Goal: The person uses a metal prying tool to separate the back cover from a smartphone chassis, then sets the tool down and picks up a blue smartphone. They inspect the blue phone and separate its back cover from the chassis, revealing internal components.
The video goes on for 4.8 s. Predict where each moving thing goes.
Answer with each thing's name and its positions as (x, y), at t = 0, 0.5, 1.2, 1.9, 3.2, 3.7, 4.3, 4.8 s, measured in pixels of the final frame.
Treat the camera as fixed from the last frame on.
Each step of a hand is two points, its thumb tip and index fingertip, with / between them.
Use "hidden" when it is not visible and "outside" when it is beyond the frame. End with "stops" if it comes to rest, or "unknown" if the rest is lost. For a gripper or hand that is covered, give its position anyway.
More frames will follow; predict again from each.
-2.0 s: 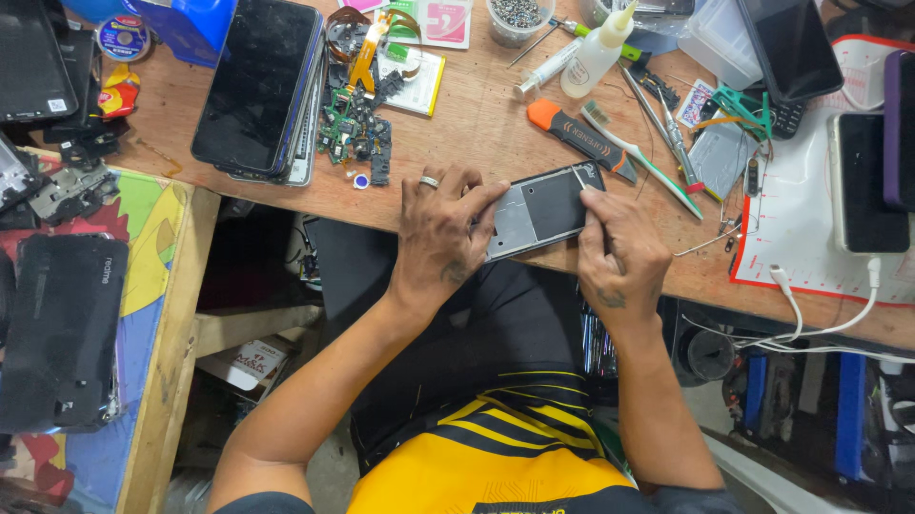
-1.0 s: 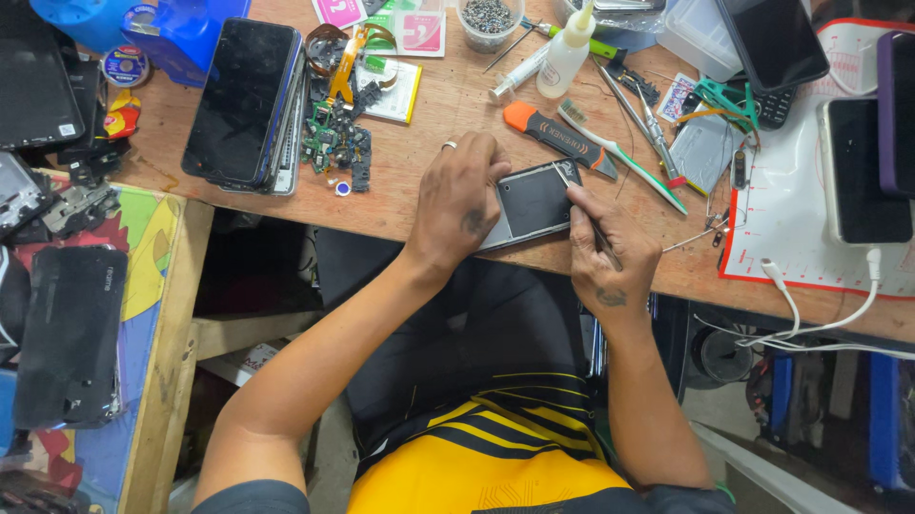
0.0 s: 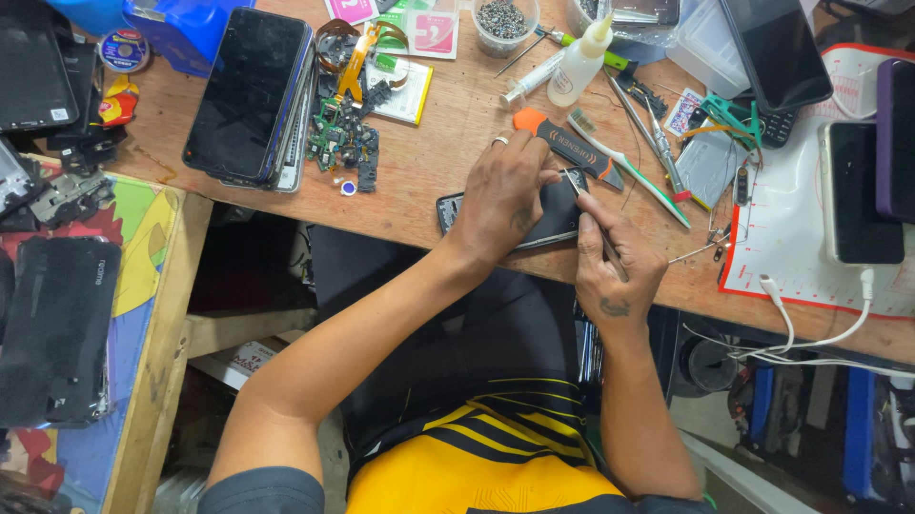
grey and black phone chassis: (520, 211) (497, 211) (470, 211) (481, 212) (483, 195) stops
metal tweezers (prying tool): (599, 228) (592, 239) (606, 266) (619, 243) (586, 275) (580, 281) (590, 274) (577, 277)
left hand: (553, 167)/(542, 169) (551, 263)/(541, 226) (538, 246)/(533, 218) (514, 223)/(485, 240) (518, 231)/(497, 182) (529, 236)/(496, 182) stops
right hand: (587, 216)/(587, 194) (584, 234)/(579, 212) (597, 258)/(589, 242) (639, 240)/(613, 231) (576, 262)/(566, 243) (573, 263)/(564, 249) (577, 252)/(567, 238) (562, 255)/(557, 236)

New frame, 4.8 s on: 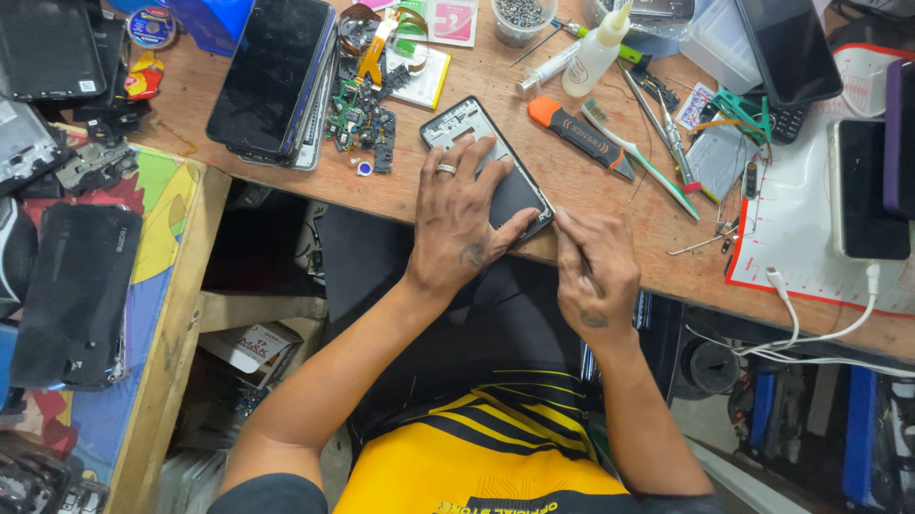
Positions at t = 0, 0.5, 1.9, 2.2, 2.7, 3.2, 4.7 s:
metal tweezers (prying tool): (578, 251) (580, 253) (562, 231) (557, 226) (553, 222) (557, 223) (560, 224)
right hand: (564, 231)/(559, 211) (569, 235)/(565, 219) (554, 216)/(549, 196) stops

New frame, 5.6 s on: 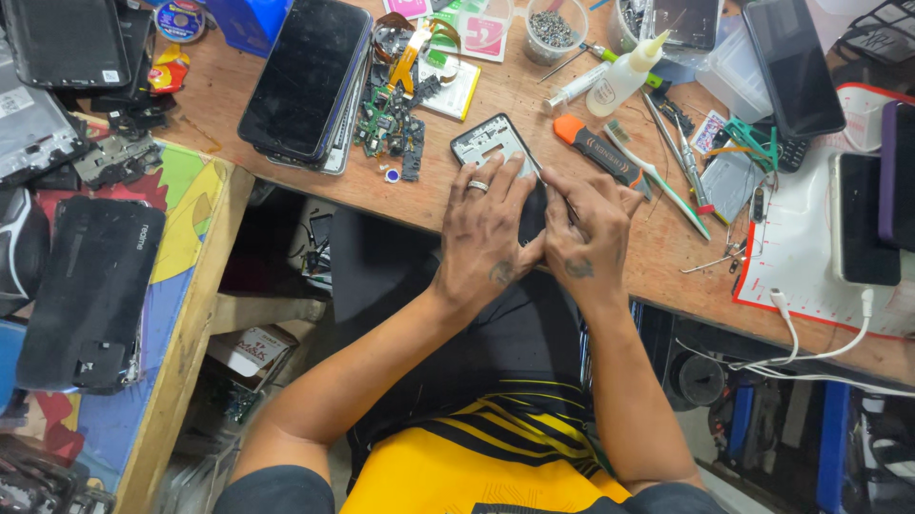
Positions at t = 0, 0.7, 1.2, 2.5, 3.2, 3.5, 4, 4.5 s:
grey and black phone chassis: (512, 186) (517, 187) (535, 188) stops
metal tweezers (prying tool): (563, 203) (562, 205) (585, 193) (589, 192) (564, 170) (598, 196) (604, 197) (583, 186)
left hand: (552, 229)/(529, 172) (541, 241)/(533, 188) (539, 216)/(524, 194) stops
right hand: (547, 194)/(547, 171) (548, 198)/(546, 174) (566, 185)/(561, 163) (569, 183)/(564, 164) (541, 159)/(535, 141) (575, 185)/(570, 168) (585, 189)/(578, 173) (560, 177)/(553, 160)

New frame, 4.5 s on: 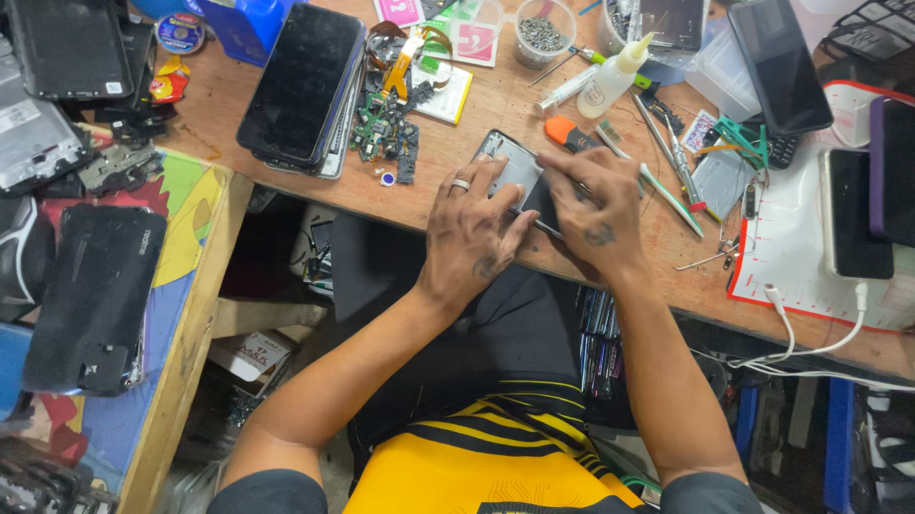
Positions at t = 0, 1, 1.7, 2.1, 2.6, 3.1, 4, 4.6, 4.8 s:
grey and black phone chassis: (528, 186) (534, 188) (544, 185) (539, 184) (548, 184) (532, 211) (561, 241) (574, 204) (570, 207)
metal tweezers (prying tool): (572, 180) (586, 187) (645, 221) (649, 222) (659, 235) (616, 217) (653, 240) (675, 254) (674, 253)
left hand: (532, 218)/(517, 194) (535, 219)/(519, 197) (534, 221)/(519, 196) (535, 207)/(510, 195) (557, 181)/(549, 161) (582, 192)/(553, 182) (512, 167)/(500, 171) (497, 192)/(501, 171) (486, 204)/(493, 184)
right hand: (549, 173)/(542, 156) (565, 181)/(559, 165) (632, 212)/(627, 196) (637, 213)/(634, 196) (652, 224)/(649, 206) (549, 262)/(599, 197) (591, 296)/(641, 229) (631, 219)/(673, 209) (638, 221)/(670, 213)

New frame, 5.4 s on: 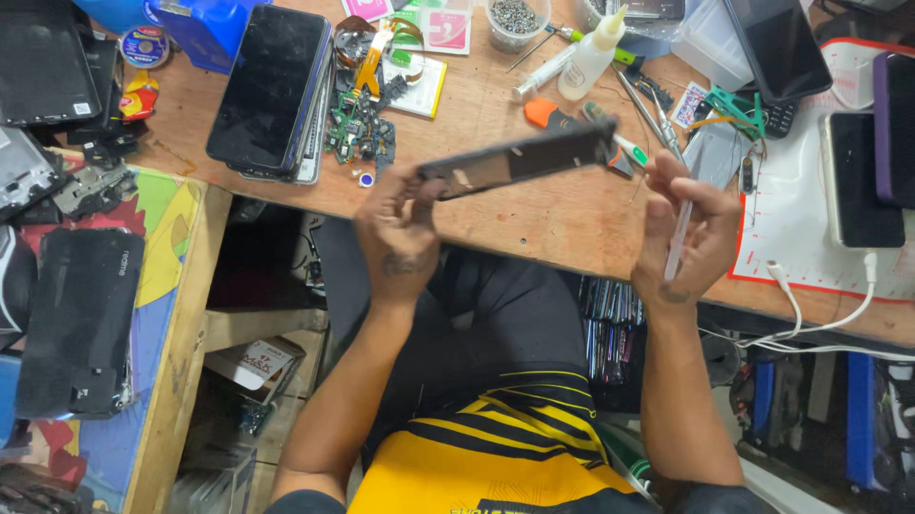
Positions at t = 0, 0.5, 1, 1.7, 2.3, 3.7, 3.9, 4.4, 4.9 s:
grey and black phone chassis: (515, 161) (393, 77) (336, 69) (432, 122) (496, 171) (500, 174) (500, 174) (504, 179) (442, 154)
metal tweezers (prying tool): (681, 228) (561, 318) (492, 167) (543, 317) (605, 218) (638, 218) (629, 220) (617, 227) (601, 219)
left hand: (439, 177)/(434, 170) (321, 165)/(305, 154) (279, 173)/(266, 171) (380, 186)/(371, 175) (440, 164)/(416, 128) unknown
right hand: (657, 199)/(683, 187) (490, 278)/(481, 259) (472, 172)/(468, 134) (528, 344)/(493, 339) (633, 196)/(580, 193) (630, 215)/(640, 205) (615, 230)/(631, 202) (570, 284)/(602, 189) (582, 278)/(612, 183)

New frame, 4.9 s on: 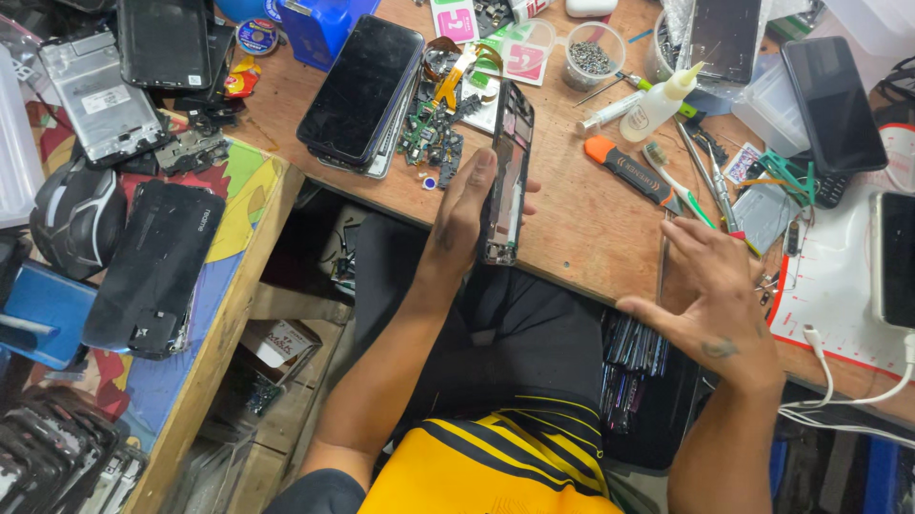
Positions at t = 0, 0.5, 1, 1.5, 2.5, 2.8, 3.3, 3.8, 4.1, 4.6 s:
grey and black phone chassis: (508, 174) (492, 193) (439, 205) (260, 244) outside outside outside outside outside hidden
blue smartphone: (360, 90) (360, 90) (360, 90) (360, 90) (360, 90) (360, 90) (371, 55) (321, 61) (383, 65) (559, 189)
left hand: (482, 155)/(522, 158) (458, 180)/(509, 167) (429, 222)/(409, 167) (228, 325)/(186, 291) (215, 412)/(200, 404) (314, 232)/(287, 219) (390, 106)/(329, 31) (343, 101)/(275, 40) (394, 125)/(344, 61) (504, 177)/(515, 148)
right hand: (622, 312)/(664, 225) (504, 304)/(534, 263) (468, 287)/(484, 252) (347, 294)/(343, 257) outside (365, 222)/(350, 198) (549, 235)/(546, 222) (519, 236)/(516, 221) (529, 218)/(541, 190) (574, 195)/(594, 175)

